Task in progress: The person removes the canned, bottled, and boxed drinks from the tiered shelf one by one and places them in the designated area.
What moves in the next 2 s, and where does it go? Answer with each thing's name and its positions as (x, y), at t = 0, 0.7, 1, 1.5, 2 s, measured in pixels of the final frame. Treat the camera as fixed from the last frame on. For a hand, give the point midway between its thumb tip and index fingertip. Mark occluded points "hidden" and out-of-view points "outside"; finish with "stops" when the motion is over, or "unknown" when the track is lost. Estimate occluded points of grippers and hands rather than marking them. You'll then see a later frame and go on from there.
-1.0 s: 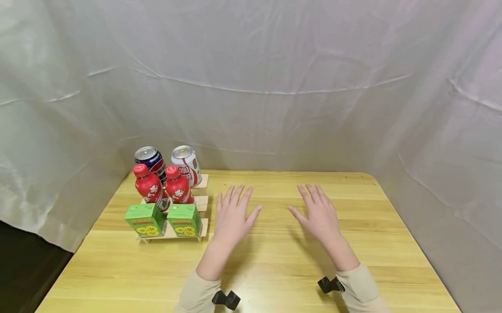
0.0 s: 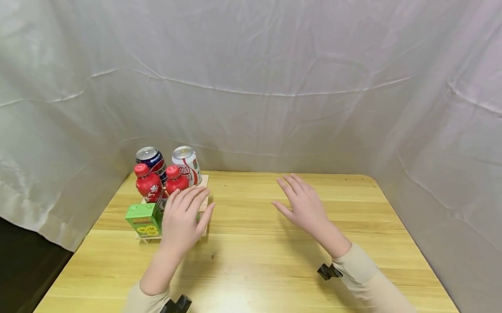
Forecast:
left hand: (213, 197) (150, 207) (130, 213) (116, 223) (133, 229)
right hand: (276, 191) (244, 182) (226, 175) (204, 159) (191, 151)

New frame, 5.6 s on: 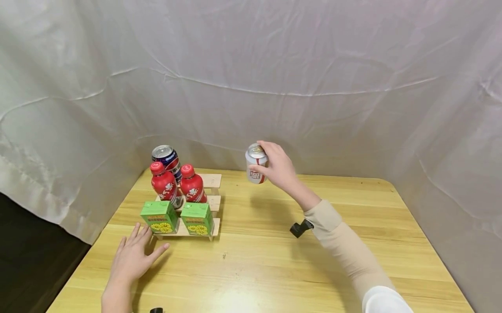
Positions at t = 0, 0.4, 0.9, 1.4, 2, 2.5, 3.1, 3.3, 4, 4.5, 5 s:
silver Diet Coke can: (256, 163) (279, 166) (305, 179) (322, 185) (329, 194) stops
right hand: (254, 155) (277, 158) (306, 169) (323, 176) (331, 184) (332, 185) (330, 182) (327, 178) (298, 168) (270, 165) (245, 159)

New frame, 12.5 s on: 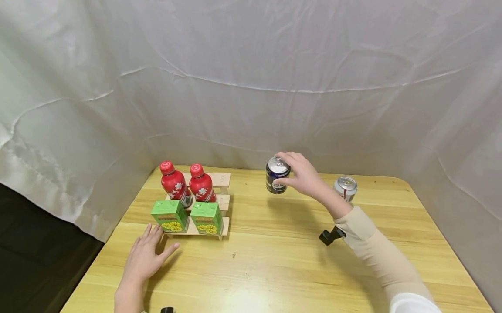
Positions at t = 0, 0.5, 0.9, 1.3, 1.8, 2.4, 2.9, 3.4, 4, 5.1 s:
dark blue Pepsi can: (277, 176) (290, 185) (294, 188) (296, 190) (302, 191) stops
right hand: (276, 169) (289, 178) (293, 181) (296, 182) (303, 182) (305, 182) (305, 180) (294, 175) (265, 177) (216, 181)

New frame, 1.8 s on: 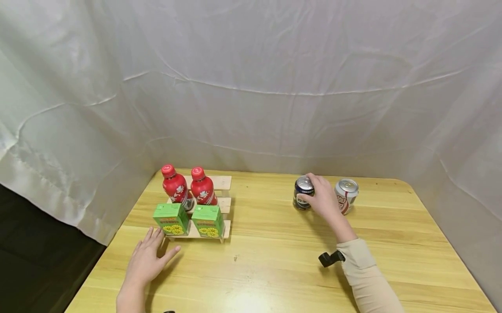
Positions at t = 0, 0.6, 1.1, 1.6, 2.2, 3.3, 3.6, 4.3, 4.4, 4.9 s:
right hand: (304, 185) (306, 184) (306, 183) (295, 177) (266, 179) (217, 183) (205, 186) (199, 186) (199, 186) (204, 186)

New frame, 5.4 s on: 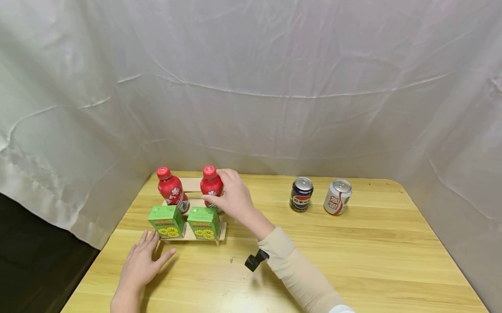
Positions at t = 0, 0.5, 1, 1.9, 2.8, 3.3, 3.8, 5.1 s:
red drink bottle: (213, 190) (229, 190) (249, 194) (281, 207) (311, 207) (325, 210) (337, 214) (347, 214)
right hand: (209, 185) (226, 186) (246, 190) (278, 203) (309, 206) (324, 209) (336, 210) (348, 210)

